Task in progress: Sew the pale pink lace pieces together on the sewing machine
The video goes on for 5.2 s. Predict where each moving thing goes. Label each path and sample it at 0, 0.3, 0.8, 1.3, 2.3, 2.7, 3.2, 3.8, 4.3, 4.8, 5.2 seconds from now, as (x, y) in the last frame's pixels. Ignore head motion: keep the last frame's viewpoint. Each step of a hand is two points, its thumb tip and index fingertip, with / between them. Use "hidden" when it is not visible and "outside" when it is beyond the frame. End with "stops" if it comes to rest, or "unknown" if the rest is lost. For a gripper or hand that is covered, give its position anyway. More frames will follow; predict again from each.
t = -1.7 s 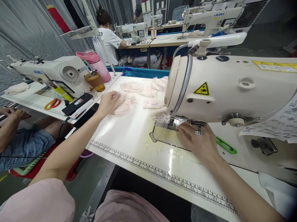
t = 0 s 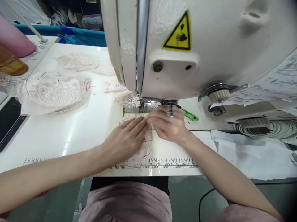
pale pink lace piece: (139, 143) (137, 137) (136, 133) (136, 130) (137, 126) (133, 119) (134, 115) (134, 110) (133, 108) (131, 107) (130, 106)
left hand: (144, 137)/(150, 124) (139, 131)/(145, 116) (137, 127)/(144, 114) (139, 124)/(144, 112) (140, 123)/(144, 110) (134, 152)/(136, 139) (133, 129)/(134, 129) (137, 127)/(138, 126) (137, 128)/(141, 122) (134, 125)/(139, 122) (127, 121)/(134, 120)
right hand: (157, 116)/(148, 119) (155, 115)/(144, 111) (149, 111)/(145, 108) (149, 112)/(143, 107) (151, 114)/(143, 108) (156, 119)/(147, 122) (150, 124)/(149, 128) (146, 127)/(142, 126) (148, 125)/(142, 124) (146, 125)/(140, 124) (141, 123)/(136, 123)

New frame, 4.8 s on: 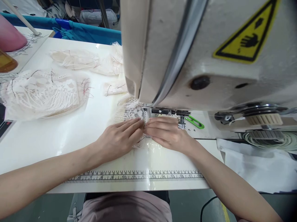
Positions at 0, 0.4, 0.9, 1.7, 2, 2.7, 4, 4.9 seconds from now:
pale pink lace piece: (134, 113) (133, 112) (131, 111) (134, 112) (135, 111) (132, 110) (129, 107) (134, 108)
left hand: (137, 134)/(143, 130) (130, 129)/(137, 128) (132, 126)/(138, 124) (138, 130)/(145, 119) (139, 129)/(145, 118) (134, 128)/(143, 121) (136, 126)/(142, 117) (140, 126)/(146, 117)
right hand: (150, 134)/(144, 132) (145, 131)/(140, 131) (148, 129)/(140, 130) (151, 123)/(146, 121) (152, 119)/(148, 121) (152, 122)/(144, 120) (152, 122)/(145, 125) (153, 121)/(147, 118)

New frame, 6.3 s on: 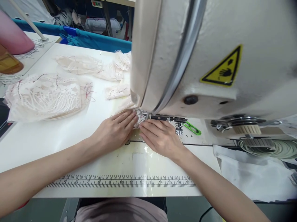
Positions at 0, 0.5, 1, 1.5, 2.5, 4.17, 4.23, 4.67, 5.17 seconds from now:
pale pink lace piece: (45, 97) (45, 97) (45, 97) (45, 97) (45, 97) outside (1, 79) (110, 137) (139, 136)
left hand: (134, 127)/(137, 119) (138, 130)/(138, 121) (137, 130)/(139, 120) (138, 130)/(142, 120) (138, 127)/(143, 119) outside outside/(31, 78) (104, 126)/(102, 111) (125, 136)/(126, 124)
right hand: (142, 133)/(141, 127) (145, 130)/(144, 127) (147, 129)/(146, 124) (147, 128)/(147, 121) (146, 129)/(145, 122) (153, 126)/(151, 123) (153, 125)/(151, 123) (144, 141)/(134, 137) (149, 145)/(144, 143)

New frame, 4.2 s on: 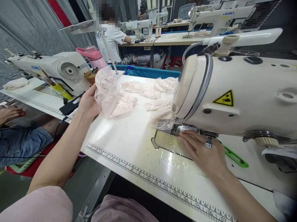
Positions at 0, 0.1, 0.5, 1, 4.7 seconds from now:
pale pink lace piece: (107, 91) (116, 95) (149, 137) (171, 142) (172, 156)
left hand: (101, 82)/(112, 86) (111, 88)/(122, 95) (144, 127)/(145, 117) (158, 139)/(160, 130) (172, 133)/(168, 127)
right hand: (184, 138)/(181, 136) (183, 137)/(182, 136) (174, 149)/(165, 142) (178, 152)/(174, 150) (189, 139)/(182, 136)

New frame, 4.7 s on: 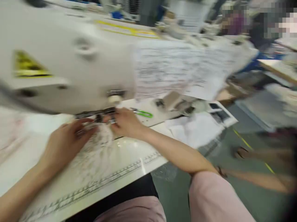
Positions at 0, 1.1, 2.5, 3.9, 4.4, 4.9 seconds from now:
pale pink lace piece: (95, 151) (87, 146) (79, 141) (84, 129) (87, 129) (83, 128)
left hand: (92, 127)/(88, 123) (93, 135)/(98, 125) (67, 171)/(76, 159) (87, 136)/(96, 125) (89, 135)/(97, 124) (81, 137)/(94, 128)
right hand: (109, 122)/(105, 123) (106, 124)/(101, 125) (109, 129)/(98, 132) (102, 130)/(96, 135) (103, 131)/(99, 132) (100, 131)/(94, 134)

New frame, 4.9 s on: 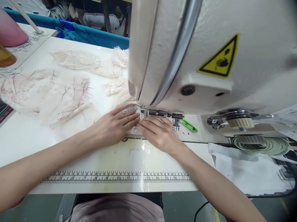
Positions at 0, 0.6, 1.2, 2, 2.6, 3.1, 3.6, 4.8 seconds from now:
pale pink lace piece: (132, 117) (132, 115) (130, 114) (131, 111) (130, 111) (133, 118) (131, 117) (131, 120)
left hand: (130, 126)/(140, 121) (130, 126)/(140, 117) (134, 127)/(139, 117) (135, 123)/(140, 115) (133, 122)/(137, 121) (129, 127)/(131, 125) (132, 129)/(129, 132) (133, 132)/(142, 119)
right hand: (146, 127)/(139, 127) (146, 126)/(140, 126) (149, 125)/(142, 125) (150, 122)/(144, 120) (148, 123)/(142, 123) (143, 128)/(143, 129) (139, 133)/(138, 135) (142, 133)/(138, 137)

